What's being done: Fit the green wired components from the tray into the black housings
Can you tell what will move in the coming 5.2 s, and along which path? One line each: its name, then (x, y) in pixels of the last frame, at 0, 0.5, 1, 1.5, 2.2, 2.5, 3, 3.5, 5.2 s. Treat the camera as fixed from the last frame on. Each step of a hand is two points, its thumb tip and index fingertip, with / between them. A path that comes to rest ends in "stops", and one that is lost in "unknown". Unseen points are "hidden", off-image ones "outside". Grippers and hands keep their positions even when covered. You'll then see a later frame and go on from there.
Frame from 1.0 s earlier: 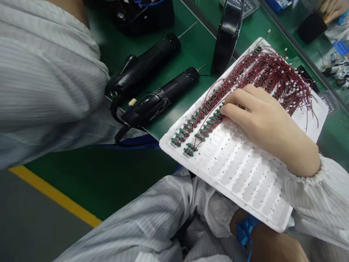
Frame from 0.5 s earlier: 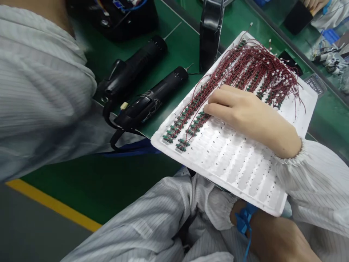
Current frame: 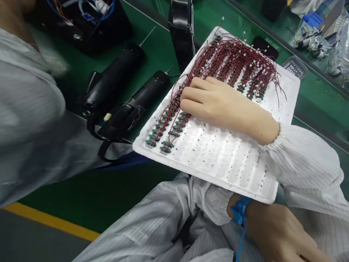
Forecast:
left hand: (310, 261)/outside outside outside outside/(272, 258) outside outside outside outside outside
right hand: (191, 103)/(189, 108) (192, 101)/(196, 108) (190, 98)/(199, 110) (182, 102)/(175, 109) unknown

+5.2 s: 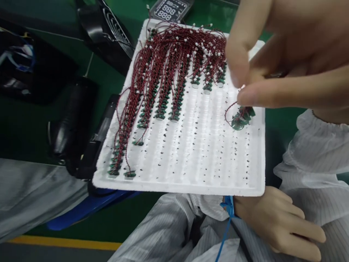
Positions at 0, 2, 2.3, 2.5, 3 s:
bunch of green wired components: (241, 118) (208, 145) (201, 146) (202, 150) (204, 151)
right hand: (240, 87)/(222, 86) (211, 149)/(195, 150) (208, 156)/(194, 158) (209, 152)/(193, 156) (207, 156)/(195, 158)

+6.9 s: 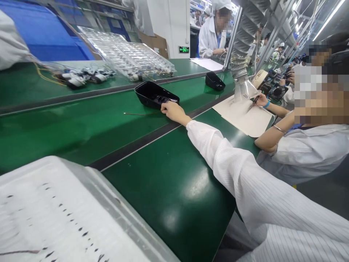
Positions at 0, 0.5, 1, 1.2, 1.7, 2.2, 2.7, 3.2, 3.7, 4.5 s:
green component with red wire: (162, 110) (176, 115) (195, 191) (203, 187) (214, 182) (199, 172) (201, 169) (200, 175) (200, 175) (208, 173)
black plastic housing: (156, 96) (162, 117) (184, 163) (177, 165) (177, 165) (177, 165) (177, 165) (177, 165) (177, 165) (206, 154)
right hand: (164, 111)/(162, 113) (176, 115)/(174, 117) (192, 193)/(191, 193) (202, 192)/(201, 189) (211, 181)/(212, 180) (195, 168)/(199, 171) (199, 166)/(202, 165) (207, 170)/(199, 175) (207, 172)/(200, 174) (212, 178)/(208, 170)

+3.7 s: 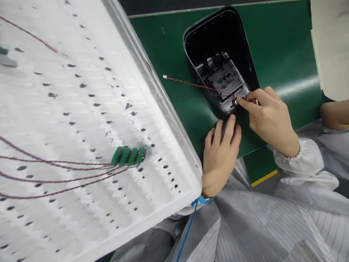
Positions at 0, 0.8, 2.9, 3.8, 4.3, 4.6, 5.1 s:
green component with red wire: (236, 101) (243, 105) hidden hidden hidden hidden hidden
green component with red wire: hidden hidden hidden outside (248, 108) (248, 152) (250, 142)
black plastic housing: (220, 62) (266, 74) outside stops
black plastic housing: outside outside outside outside (222, 98) (226, 91) (221, 94)
left hand: (233, 139)/(238, 126) (236, 128)/(239, 114) (191, 229)/(218, 249) unknown
right hand: (248, 102)/(235, 101) (246, 113)/(243, 104) unknown

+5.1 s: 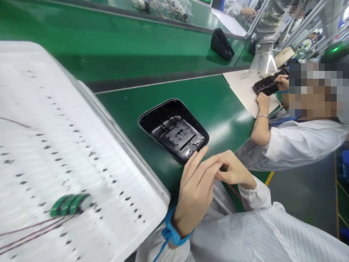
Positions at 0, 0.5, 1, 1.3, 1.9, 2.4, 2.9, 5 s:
green component with red wire: (208, 158) (208, 150) (191, 147) (191, 146) (190, 140) (192, 140) (190, 142) hidden
black plastic housing: (173, 130) (173, 130) (168, 125) (166, 125) (163, 125) (170, 127) (163, 124) (223, 78)
left hand: (210, 171)/(222, 164) (214, 176)/(226, 166) (199, 170)/(194, 152) (198, 169)/(194, 152) (196, 164)/(194, 148) stops
right hand: (205, 171)/(208, 174) (207, 154)/(208, 152) (192, 143)/(192, 147) (193, 138)/(192, 140) (195, 135)/(195, 136) (194, 135)/(191, 139) (199, 141)/(189, 143) (204, 80)/(207, 80)

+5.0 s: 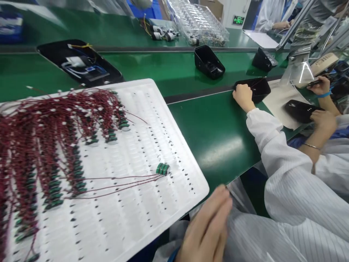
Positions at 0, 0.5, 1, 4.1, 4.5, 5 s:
green component with red wire: hidden hidden hidden (239, 174) (232, 150) (232, 147)
black plastic housing: (254, 90) (299, 105) stops
black plastic housing: (209, 62) (203, 65) (196, 67) (231, 110) stops

